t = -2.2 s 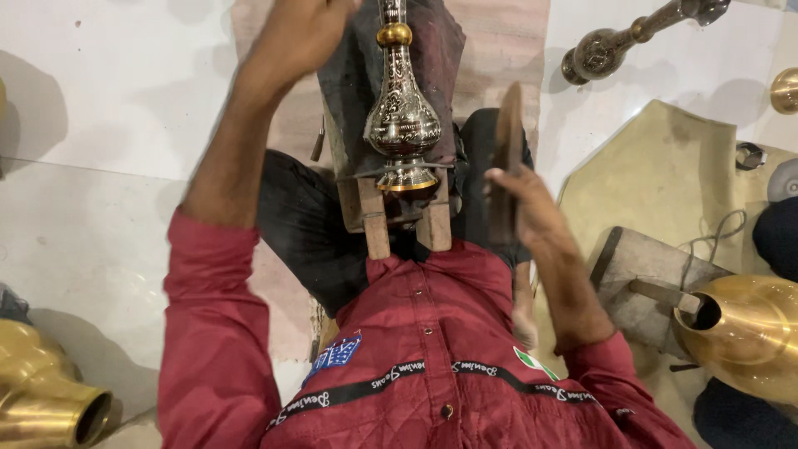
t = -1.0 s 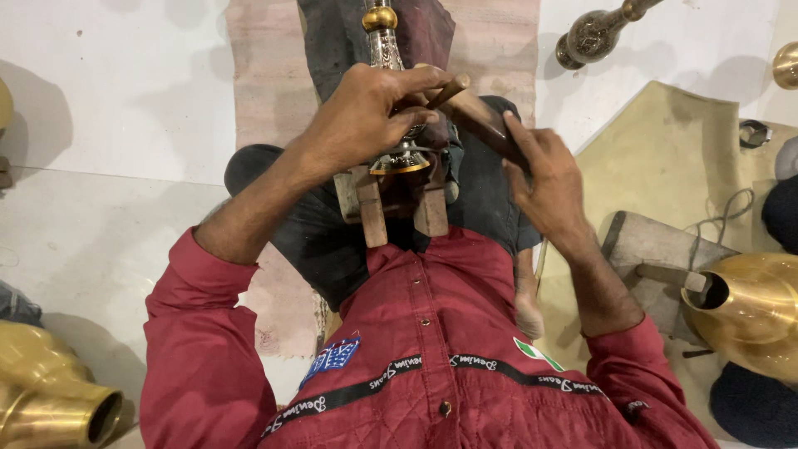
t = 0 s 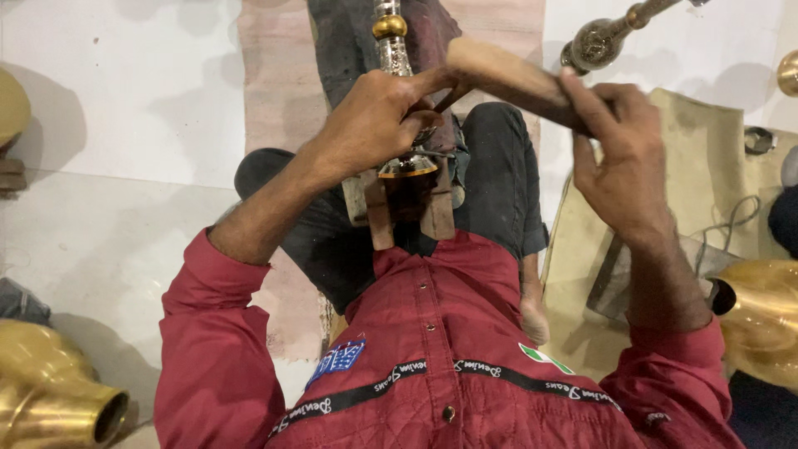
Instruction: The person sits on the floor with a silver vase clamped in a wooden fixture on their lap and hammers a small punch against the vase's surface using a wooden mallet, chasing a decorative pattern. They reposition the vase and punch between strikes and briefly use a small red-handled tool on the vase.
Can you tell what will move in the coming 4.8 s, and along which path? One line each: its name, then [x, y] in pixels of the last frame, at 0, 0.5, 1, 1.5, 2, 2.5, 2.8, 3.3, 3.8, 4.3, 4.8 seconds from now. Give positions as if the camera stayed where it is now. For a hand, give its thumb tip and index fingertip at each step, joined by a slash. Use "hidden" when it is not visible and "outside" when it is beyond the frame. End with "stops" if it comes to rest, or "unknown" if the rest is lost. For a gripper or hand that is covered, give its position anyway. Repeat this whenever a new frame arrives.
wooden mallet: [530, 87] [542, 84] [604, 80] [558, 91] [547, 93] [541, 98] [567, 86] [612, 81] [608, 70] [631, 54] [604, 63]
left hand: [437, 117]/[464, 75] [440, 113]/[462, 69] [434, 116]/[465, 71] [432, 119]/[465, 80] [435, 120]/[462, 81] [435, 122]/[462, 83] [436, 122]/[459, 84] [438, 122]/[465, 86] [440, 121]/[463, 87] [438, 122]/[459, 88] [435, 123]/[451, 90]
right hand: [577, 128]/[581, 67] [593, 125]/[595, 64] [592, 126]/[595, 72] [591, 133]/[594, 79] [596, 136]/[599, 82] [594, 131]/[604, 79] [596, 131]/[611, 74] [609, 125]/[636, 62] [604, 127]/[631, 62] [609, 121]/[629, 62] [602, 119]/[607, 67]

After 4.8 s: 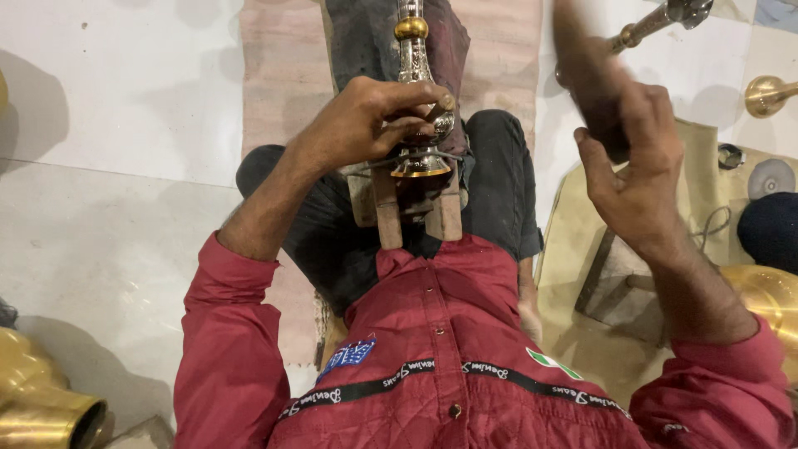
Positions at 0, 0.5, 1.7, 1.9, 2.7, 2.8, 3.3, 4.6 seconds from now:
wooden mallet: [591, 80] [524, 103] [517, 95] [514, 94] [528, 79] [506, 95] [508, 88] [505, 68]
small metal punch: [438, 110] [431, 117] [425, 113] [424, 114] [427, 108] [423, 118] [420, 116] [414, 106]
left hand: [428, 129]/[445, 98] [426, 130]/[443, 97] [419, 124]/[430, 98] [418, 125]/[431, 99] [414, 123]/[428, 100] [414, 123]/[427, 104] [413, 124]/[424, 106] [409, 123]/[419, 102]
right hand: [588, 132]/[594, 83] [598, 132]/[585, 85] [585, 127]/[568, 81] [590, 125]/[567, 83] [583, 130]/[566, 77] [581, 125]/[550, 83] [589, 117]/[553, 78] [572, 103]/[545, 61]

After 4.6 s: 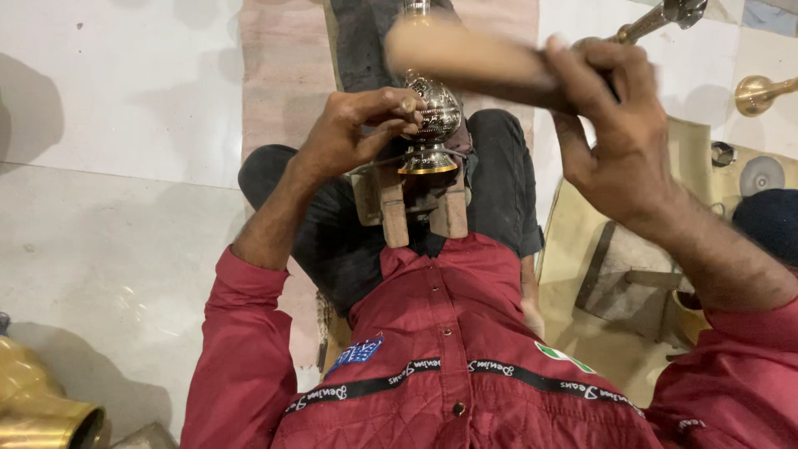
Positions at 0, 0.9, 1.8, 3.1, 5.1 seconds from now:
wooden mallet: [501, 70] [480, 79] [454, 80] [431, 96] [398, 215]
small metal punch: [410, 109] [404, 117] [393, 123] hidden hidden
engraved silver vase with gold bands: [431, 102] [431, 102] [431, 102] [431, 102] [403, 93]
left hand: [406, 125]/[415, 104] [400, 125]/[407, 110] [391, 131]/[399, 117] [383, 134]/[393, 120] unknown
right hand: [567, 104]/[541, 62] [559, 89]/[516, 58] [545, 94]/[495, 68] [524, 101]/[477, 75] [426, 203]/[420, 179]

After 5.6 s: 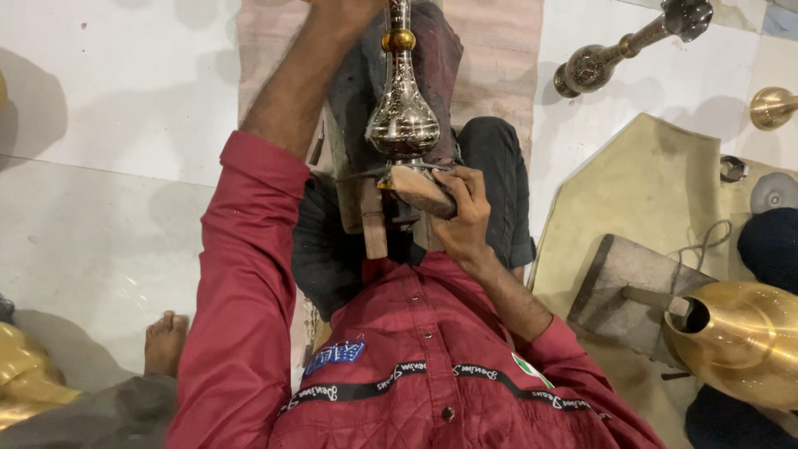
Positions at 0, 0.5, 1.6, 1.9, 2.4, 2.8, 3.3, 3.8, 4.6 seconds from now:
wooden mallet: [421, 191] [506, 168] [487, 141] [539, 113] [570, 107] [528, 120] [530, 121] [573, 130] [572, 139]
engraved silver vase with gold bands: [401, 97] [398, 70] stops
right hand: [429, 199]/[437, 172] [481, 189]/[485, 175] [499, 194]/[506, 144] [531, 170]/[553, 116] [549, 160]/[584, 105] [553, 165]/[570, 117] [554, 171]/[573, 121] [553, 170]/[581, 119] [559, 167]/[581, 119]

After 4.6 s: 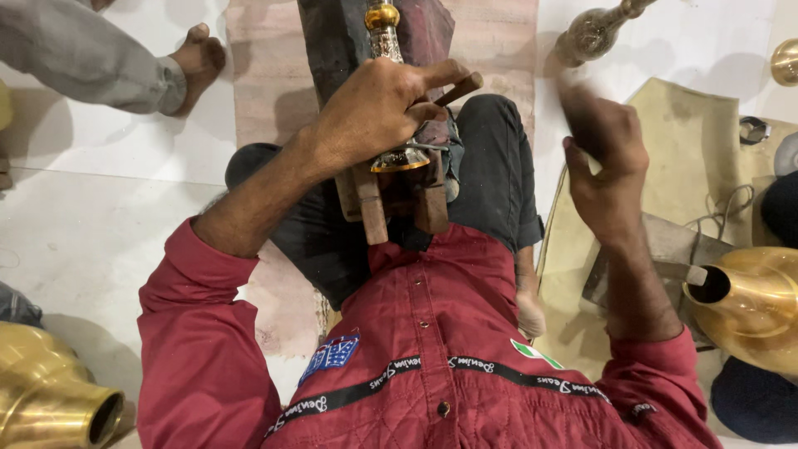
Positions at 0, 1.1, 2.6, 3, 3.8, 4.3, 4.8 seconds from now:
wooden mallet: [581, 112] [602, 66] [525, 87] [598, 67] [515, 75] [515, 71] [507, 70]
small metal punch: [456, 91] [453, 94] [441, 94] [440, 93] [431, 94] [432, 92] [427, 97]
left hand: [438, 110]/[467, 73] [442, 113]/[460, 73] [438, 115]/[454, 71] [438, 115]/[451, 76] [436, 113]/[444, 69] [427, 110]/[441, 68] [423, 111]/[436, 76]
right hand: [569, 143]/[589, 91] [571, 139]/[583, 95] [584, 124]/[582, 81] [583, 118]/[587, 78] [591, 100]/[580, 67] [595, 104]/[577, 59] [589, 100]/[574, 58]

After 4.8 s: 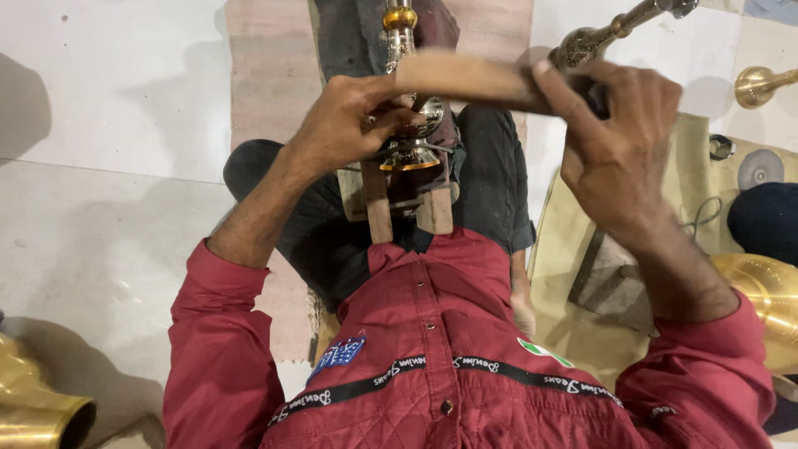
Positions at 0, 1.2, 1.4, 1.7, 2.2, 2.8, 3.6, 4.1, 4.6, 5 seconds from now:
wooden mallet: [496, 82] [487, 73] [482, 72] [486, 72] [481, 69] [479, 51] [467, 70] [463, 65] [454, 65] [436, 43]
small metal punch: [418, 105] [412, 104] [410, 103] [407, 103] [402, 101] [396, 97] [388, 105] [384, 104] stops
left hand: [413, 118]/[427, 85] [404, 118]/[415, 86] [401, 116]/[411, 91] [397, 116]/[408, 93] [397, 114]/[406, 94] [394, 116]/[403, 91] [387, 115]/[395, 98] stops
right hand: [572, 114]/[561, 74] [564, 104]/[537, 57] [560, 103]/[536, 52] [562, 100]/[525, 54] [554, 96]/[523, 53] [544, 95]/[511, 56] [549, 83]/[504, 55] [548, 77]/[496, 44] [537, 82]/[494, 46] [531, 87]/[490, 46]

